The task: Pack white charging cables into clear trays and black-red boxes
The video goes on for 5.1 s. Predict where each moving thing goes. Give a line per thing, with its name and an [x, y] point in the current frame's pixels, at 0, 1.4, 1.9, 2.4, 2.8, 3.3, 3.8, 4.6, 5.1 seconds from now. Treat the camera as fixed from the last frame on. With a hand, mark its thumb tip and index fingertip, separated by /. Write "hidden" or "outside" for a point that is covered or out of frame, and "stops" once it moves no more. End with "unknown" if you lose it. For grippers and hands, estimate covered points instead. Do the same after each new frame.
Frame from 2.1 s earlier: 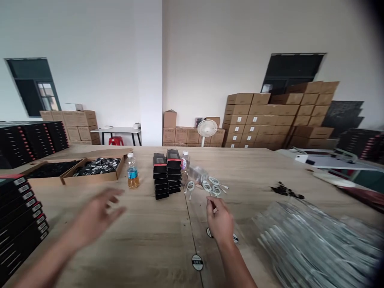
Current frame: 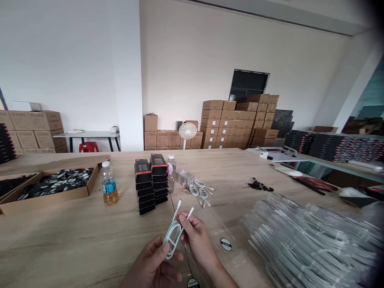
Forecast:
coiled white charging cable: [174, 234] [159, 227] [170, 236] [168, 234] [167, 229] [186, 227] [183, 228] [171, 241] [165, 258]
clear plastic tray: [192, 274] [192, 274] [192, 274] [192, 274] [192, 274] [192, 274] [167, 245] [157, 245] [151, 245]
left hand: [169, 240]/[171, 250] [154, 226]/[152, 245] unknown
right hand: [181, 214]/[176, 216] [173, 224]/[172, 213] [174, 230]/[170, 231] [176, 233]/[174, 237] [177, 221]/[181, 204] [186, 213]/[180, 213] [173, 229]/[179, 230] [166, 231]/[171, 244] [156, 241]/[162, 255]

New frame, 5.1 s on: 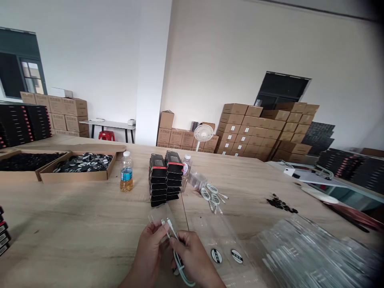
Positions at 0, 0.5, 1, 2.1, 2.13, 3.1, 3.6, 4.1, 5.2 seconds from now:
coiled white charging cable: [177, 254] [169, 238] [169, 247] [170, 254] [169, 254] [173, 263] [161, 234] [154, 236] [156, 241]
clear plastic tray: [166, 238] [163, 237] [166, 242] [166, 242] [166, 242] [166, 246] [156, 233] [150, 233] [154, 237]
left hand: [169, 222]/[167, 224] [164, 221]/[157, 226] [163, 216]/[157, 217] [167, 218]/[165, 214] [168, 218]/[165, 214] [171, 222]/[167, 228] [149, 210]/[147, 212] [144, 210]/[143, 212] [154, 210]/[153, 215]
right hand: [169, 236]/[173, 250] [170, 243]/[167, 249] [173, 230]/[169, 239] [171, 232]/[168, 244] [170, 233]/[167, 245] [167, 236]/[171, 248] [172, 237]/[169, 229] [164, 236]/[165, 223] [162, 240]/[161, 226]

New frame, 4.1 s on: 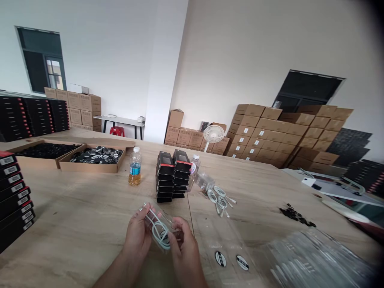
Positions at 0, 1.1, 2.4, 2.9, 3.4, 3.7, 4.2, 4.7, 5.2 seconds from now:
coiled white charging cable: [159, 230] [162, 236] [164, 251] [167, 255] [167, 253] [167, 253] [164, 257] [154, 273] [168, 253]
clear plastic tray: [156, 227] [159, 232] [165, 244] [169, 247] [169, 247] [168, 247] [167, 237] [157, 266] [169, 246]
left hand: [151, 205]/[150, 207] [160, 206]/[159, 210] [170, 219]/[164, 206] [177, 240]/[175, 205] [176, 235]/[170, 200] [178, 235]/[180, 231] [173, 233]/[178, 238] [176, 257]/[173, 255] [182, 239]/[177, 207]
right hand: [169, 232]/[171, 220] [167, 235]/[167, 222] [176, 230]/[179, 210] [180, 233]/[180, 222] [184, 230]/[186, 228] [184, 230]/[187, 230] [180, 222]/[183, 240] [175, 247]/[175, 255] [185, 226]/[185, 224]

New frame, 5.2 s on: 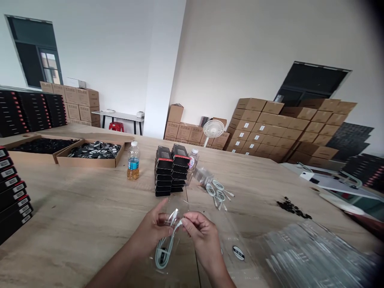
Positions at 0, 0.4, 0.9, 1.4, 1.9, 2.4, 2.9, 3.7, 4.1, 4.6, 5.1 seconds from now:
coiled white charging cable: [166, 245] [166, 249] [173, 244] [171, 239] [171, 235] [170, 242] [171, 250] [169, 231] [158, 250] [169, 240] [176, 241]
clear plastic tray: [167, 238] [168, 241] [174, 237] [171, 232] [171, 228] [171, 234] [170, 243] [168, 221] [158, 244] [169, 234] [176, 233]
left hand: [179, 232]/[175, 201] [181, 236]/[183, 222] [184, 231]/[185, 216] [179, 223]/[178, 209] [174, 218]/[173, 204] [179, 225]/[176, 209] [182, 230]/[173, 203] [175, 225]/[167, 196] [172, 238]/[172, 205] [178, 234]/[175, 209] [186, 232]/[184, 213]
right hand: [183, 219]/[182, 217] [182, 219]/[182, 215] [184, 216]/[183, 212] [180, 216]/[176, 204] [179, 219]/[178, 202] [188, 214]/[188, 200] [181, 218]/[181, 219] [183, 218]/[183, 224] [178, 235]/[170, 234] [182, 219]/[183, 212] [182, 215]/[180, 211]

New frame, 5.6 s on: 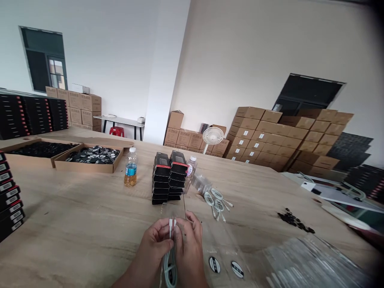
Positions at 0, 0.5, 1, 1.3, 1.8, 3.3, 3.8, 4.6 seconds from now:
coiled white charging cable: [170, 258] [163, 252] [162, 263] [161, 268] [178, 251] [174, 251] [180, 253] [182, 222]
clear plastic tray: [170, 249] [164, 244] [163, 257] [162, 261] [179, 247] [176, 247] [181, 249] [184, 224]
black-red retail box: [161, 161] [161, 161] [161, 161] [161, 161] [161, 161] [166, 162] [134, 228] [124, 231]
left hand: [180, 242]/[180, 221] [169, 233]/[170, 214] [170, 228]/[166, 214] [173, 233]/[169, 218] [175, 269]/[175, 230] [166, 172]/[166, 169] [115, 212]/[122, 209] [123, 249]/[134, 210]
right hand: [178, 227]/[173, 219] [187, 222]/[186, 214] [172, 231]/[177, 212] [176, 226]/[176, 213] [199, 216]/[201, 209] [197, 220]/[196, 216] [201, 220]/[201, 215] [211, 216]/[212, 209]

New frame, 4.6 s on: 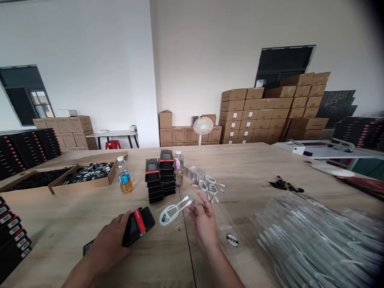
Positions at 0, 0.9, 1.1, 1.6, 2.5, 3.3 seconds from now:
coiled white charging cable: [173, 211] [165, 223] [163, 228] [155, 241] [157, 260] [151, 242]
black-red retail box: [123, 232] [164, 231] [163, 234] [152, 246] [155, 255] [149, 247]
left hand: [124, 247]/[130, 212] [158, 217]/[154, 197] [159, 224]/[155, 200] [153, 214]/[158, 213] [159, 230]/[163, 218] [151, 215]/[154, 215]
right hand: [195, 199]/[199, 193] [175, 208]/[180, 195] [172, 209]/[172, 197] [165, 216]/[164, 215] [164, 221]/[166, 223] [161, 224]/[159, 208]

